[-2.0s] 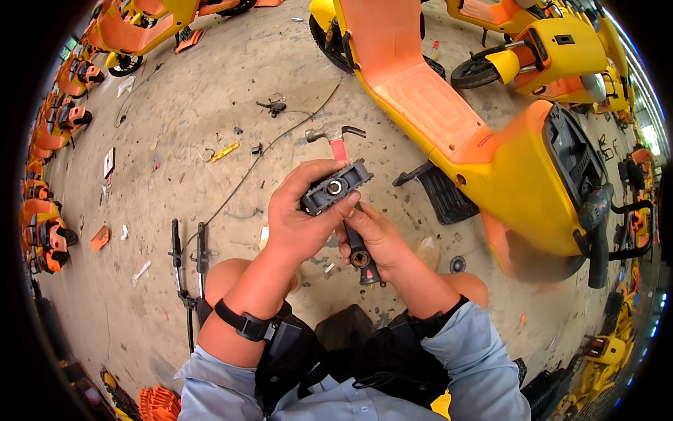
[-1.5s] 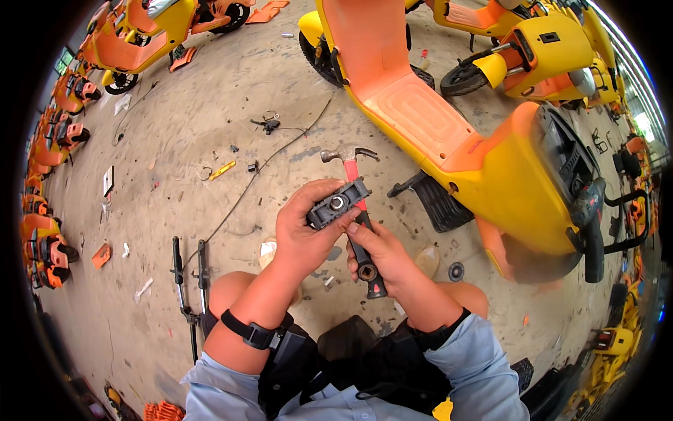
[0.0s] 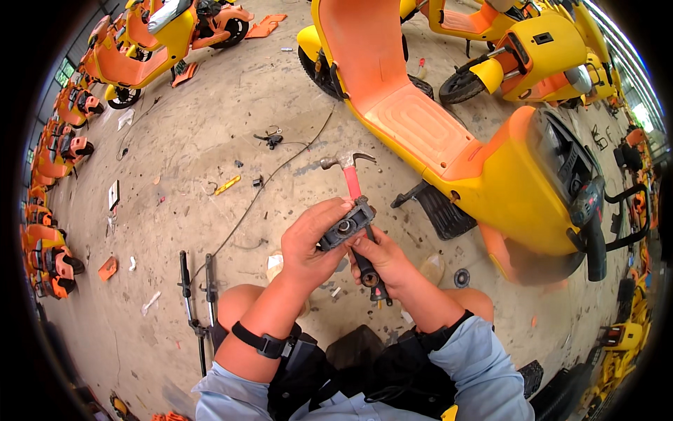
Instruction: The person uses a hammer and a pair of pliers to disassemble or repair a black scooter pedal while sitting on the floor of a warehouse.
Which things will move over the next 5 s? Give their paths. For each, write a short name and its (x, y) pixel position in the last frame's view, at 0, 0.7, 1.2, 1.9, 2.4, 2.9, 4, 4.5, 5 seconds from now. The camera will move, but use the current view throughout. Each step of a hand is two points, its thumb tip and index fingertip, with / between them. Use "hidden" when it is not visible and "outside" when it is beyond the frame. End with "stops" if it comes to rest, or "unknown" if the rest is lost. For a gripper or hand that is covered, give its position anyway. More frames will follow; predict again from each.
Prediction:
black pedal with crank arm: (347, 228) (342, 204) (358, 205) (373, 206) (340, 228) (339, 237) (337, 233) (343, 229) (334, 233)
red-handled claw hammer: (359, 206) (366, 215) (381, 213) (381, 220) (408, 206) (359, 239) (372, 237) (377, 241) (396, 146)
left hand: (357, 232)/(347, 206) (346, 202)/(334, 189) (324, 200)/(316, 196) (368, 252)/(361, 232) (335, 234)/(329, 231) (326, 246)/(320, 243) (329, 245)/(323, 243) stops
right hand: (352, 236)/(351, 238) (354, 235)/(354, 240) (361, 229)/(362, 232) (367, 225)/(361, 230) (397, 206)/(394, 210) (360, 259)/(368, 269) (370, 257)/(378, 260) (373, 244)/(376, 251) (360, 177)/(369, 191)

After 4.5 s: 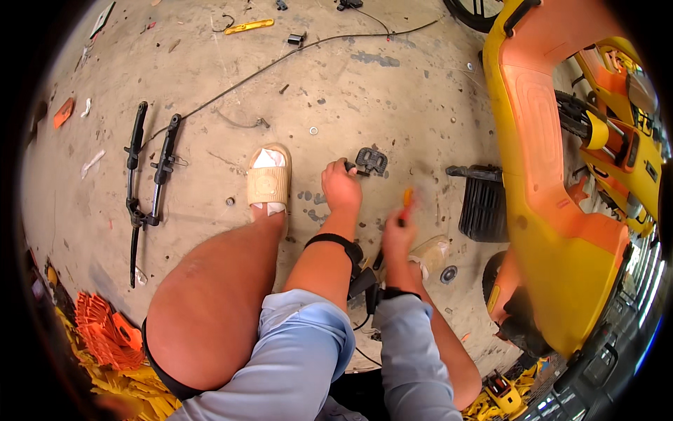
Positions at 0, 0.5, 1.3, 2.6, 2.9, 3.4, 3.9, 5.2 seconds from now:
black pedal with crank arm: (369, 162) (355, 161) (372, 161) (374, 141) (373, 164) (370, 161) (376, 160) (366, 158)
red-handled claw hammer: (407, 205) (563, 173) (387, 195) (408, 179) (464, 137) (388, 198) (405, 200) (445, 120)
left hand: (346, 170)/(338, 162) (347, 169)/(337, 161) (362, 160)/(355, 152) (363, 159)/(353, 155) (359, 170)/(351, 164) (359, 175)/(346, 174) (356, 177)/(345, 176) (353, 182)/(342, 176)
right hand: (401, 207)/(399, 214) (481, 150)/(477, 175) (393, 209)/(396, 210) (404, 190)/(405, 195) (428, 164)/(436, 179) (378, 224)/(382, 230) (397, 209)/(398, 215) (419, 153)/(423, 163)

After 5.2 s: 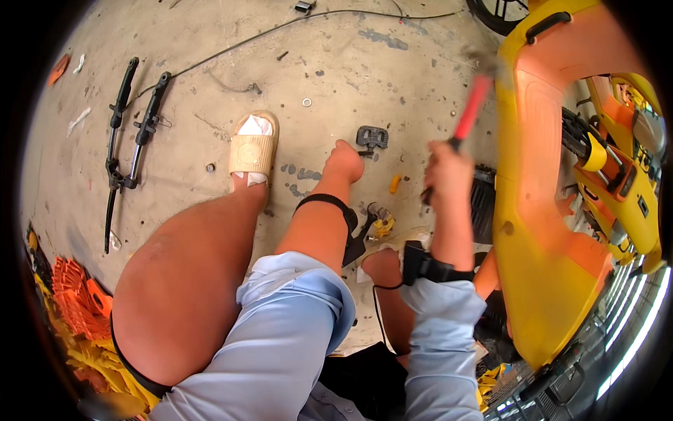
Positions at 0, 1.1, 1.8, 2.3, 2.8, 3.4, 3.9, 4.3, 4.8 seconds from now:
black pedal with crank arm: (371, 139) (373, 142) (370, 141) (377, 161) (374, 136) (383, 143) (381, 145) (418, 70) (418, 70)
red-handled claw hammer: (467, 119) (500, 136) (590, 152) (517, 135) (380, 174) (378, 177) (393, 180) (431, 162) (434, 91)
left hand: (353, 161)/(342, 153) (357, 165)/(347, 159) (360, 161)/(350, 159) (360, 173)/(353, 165) (371, 157)/(361, 150) (358, 159)/(357, 157) (358, 161)/(357, 160) (355, 155)/(349, 160) (355, 168)/(351, 166)
right hand: (433, 146)/(433, 157) (464, 155)/(466, 168) (513, 144)/(515, 168) (472, 155)/(475, 170) (372, 198)/(375, 203) (370, 205)/(371, 211) (398, 193)/(398, 201) (410, 182)/(412, 190) (421, 107)/(423, 120)

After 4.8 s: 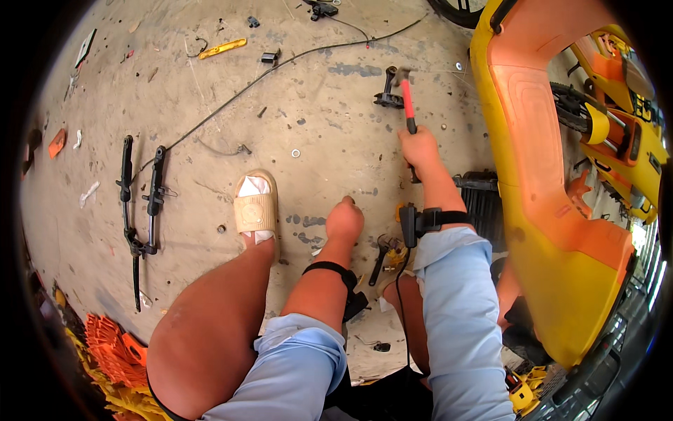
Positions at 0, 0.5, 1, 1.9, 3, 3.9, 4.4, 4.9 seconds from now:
black pedal with crank arm: (388, 97) (390, 129) (394, 146) (392, 214) (370, 174) (373, 171) (376, 177) (367, 176)
red-handled claw hammer: (409, 112) (383, 182) (383, 165) (389, 237) (384, 202) (426, 187) (389, 206) (398, 198)
left hand: (353, 206)/(350, 205) (342, 199)/(335, 193) (342, 197)/(336, 191) (355, 202)/(358, 193) (355, 182)/(348, 180) (365, 182)/(358, 177) (366, 177)/(363, 176) (362, 180)/(353, 186)
right hand: (400, 132)/(406, 144) (387, 216)/(395, 214) (377, 198)/(390, 186) (389, 271)/(396, 258) (377, 226)/(383, 233) (408, 215)/(408, 224) (390, 225)/(391, 230) (389, 226)/(387, 232)

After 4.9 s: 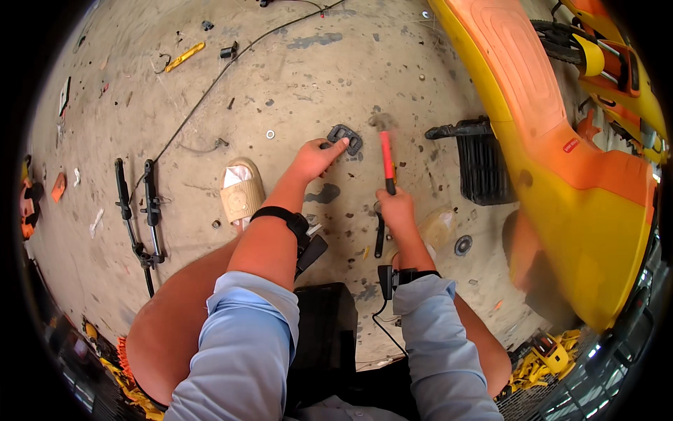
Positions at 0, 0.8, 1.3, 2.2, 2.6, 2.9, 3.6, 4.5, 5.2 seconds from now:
black pedal with crank arm: (344, 140) (344, 144) (345, 136) (348, 137) (345, 138) (350, 149) (340, 141) (328, 138) (318, 138)
red-handled claw hammer: (387, 159) (391, 134) (392, 155) (415, 140) (468, 104) (402, 164) (378, 181) (373, 179) (372, 180)
left hand: (342, 146)/(335, 155) (331, 159)/(325, 159) (340, 157)/(336, 156) (336, 149)/(331, 152) (335, 151)/(329, 150) (341, 144)/(330, 146) (324, 141)/(315, 137) (320, 168)/(316, 167) (305, 149)/(314, 167)
right hand: (382, 190)/(382, 198) (379, 173)/(384, 182) (388, 190)/(390, 198) (394, 172)/(393, 179) (405, 148)/(405, 161) (388, 193)/(389, 201) (368, 210)/(370, 216) (364, 210)/(367, 212) (362, 211)/(364, 214)

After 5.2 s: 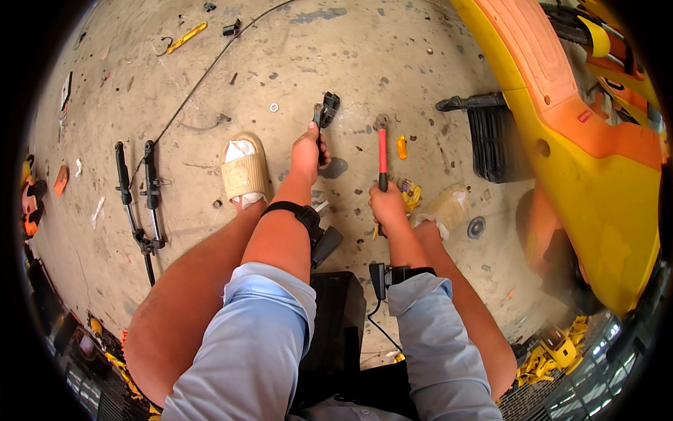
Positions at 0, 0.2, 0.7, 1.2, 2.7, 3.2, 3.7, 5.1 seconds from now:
black pedal with crank arm: (326, 111) (325, 110) (330, 114) (334, 115) (329, 123) (343, 119) (352, 118) (370, 175)
red-handled claw hammer: (383, 156) (385, 155) (386, 112) (412, 102) (366, 148) (461, 55) (406, 133) (372, 133)
left hand: (312, 123)/(321, 141) (309, 120)/(318, 139) (322, 126)/(322, 146) (325, 127)/(324, 148) (318, 147)/(314, 157) (323, 136)/(322, 141) (335, 136)/(335, 140) (339, 144)/(338, 147)
right hand: (373, 188)/(374, 192) (374, 181)/(375, 194) (375, 139)/(366, 156) (398, 125)/(376, 152) (363, 180)/(367, 187) (423, 85)/(429, 106) (400, 165)/(403, 173) (389, 160)/(398, 164)

